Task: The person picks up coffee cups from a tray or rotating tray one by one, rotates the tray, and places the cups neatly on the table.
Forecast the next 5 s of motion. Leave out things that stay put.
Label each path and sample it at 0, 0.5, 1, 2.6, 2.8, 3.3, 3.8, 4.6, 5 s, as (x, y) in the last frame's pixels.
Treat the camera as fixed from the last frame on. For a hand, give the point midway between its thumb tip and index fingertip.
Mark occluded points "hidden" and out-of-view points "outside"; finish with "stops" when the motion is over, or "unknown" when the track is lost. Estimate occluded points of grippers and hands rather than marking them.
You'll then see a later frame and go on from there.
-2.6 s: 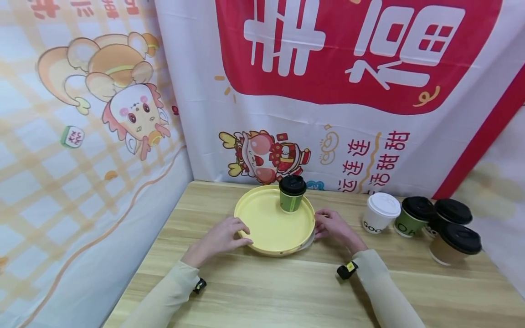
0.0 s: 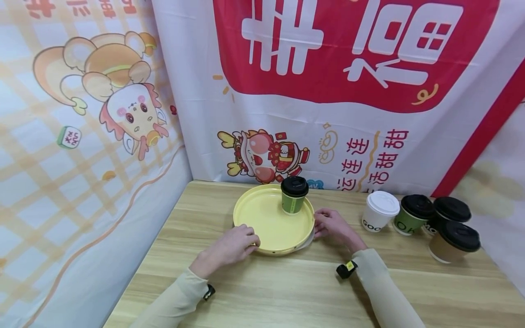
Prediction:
left hand: (253, 247) (250, 246) (246, 245) (239, 239) (237, 238) (244, 235) (257, 243) (253, 246) (252, 246)

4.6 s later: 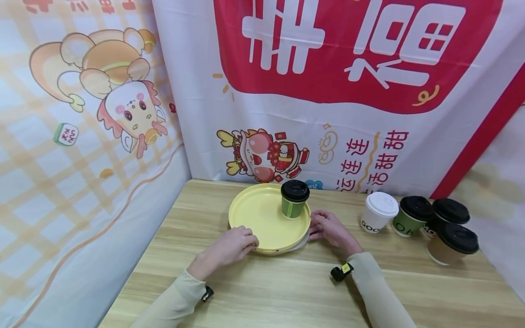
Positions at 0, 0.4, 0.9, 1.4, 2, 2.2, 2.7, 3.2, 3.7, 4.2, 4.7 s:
left hand: (252, 246) (250, 246) (252, 247) (254, 248) (254, 247) (255, 247) (252, 245) (249, 245) (264, 245) (265, 249) (260, 248)

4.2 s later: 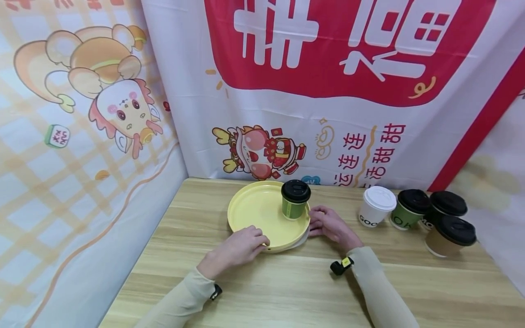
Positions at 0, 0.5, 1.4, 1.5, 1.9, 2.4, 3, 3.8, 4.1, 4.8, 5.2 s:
left hand: (263, 247) (258, 246) (251, 244) (255, 243) (266, 243) (264, 248) (255, 247) (249, 244) (250, 237) (241, 204) (234, 194)

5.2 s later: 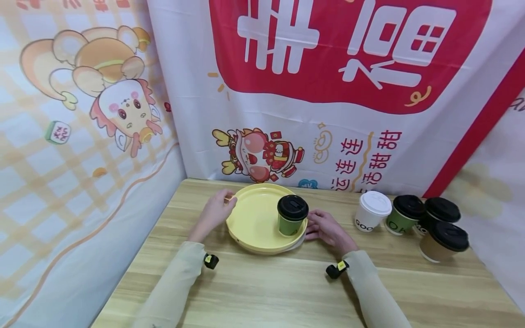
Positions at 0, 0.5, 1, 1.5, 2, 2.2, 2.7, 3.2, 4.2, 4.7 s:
right hand: (302, 215) (302, 215) (302, 215) (302, 215) (303, 215) (302, 216) (302, 215) (310, 204) (298, 198) (280, 206)

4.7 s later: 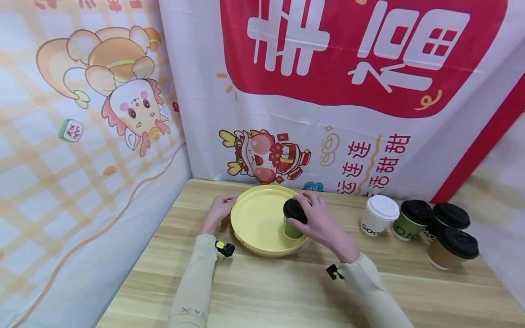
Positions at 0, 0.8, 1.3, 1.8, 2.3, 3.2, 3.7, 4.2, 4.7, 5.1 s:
green coffee cup with black lid: (294, 219) (294, 219) (293, 219) (310, 216) (331, 221) (383, 237) (398, 242) (404, 243) stops
right hand: (287, 208) (286, 211) (287, 209) (308, 203) (330, 206) (385, 219) (399, 224) (399, 227) stops

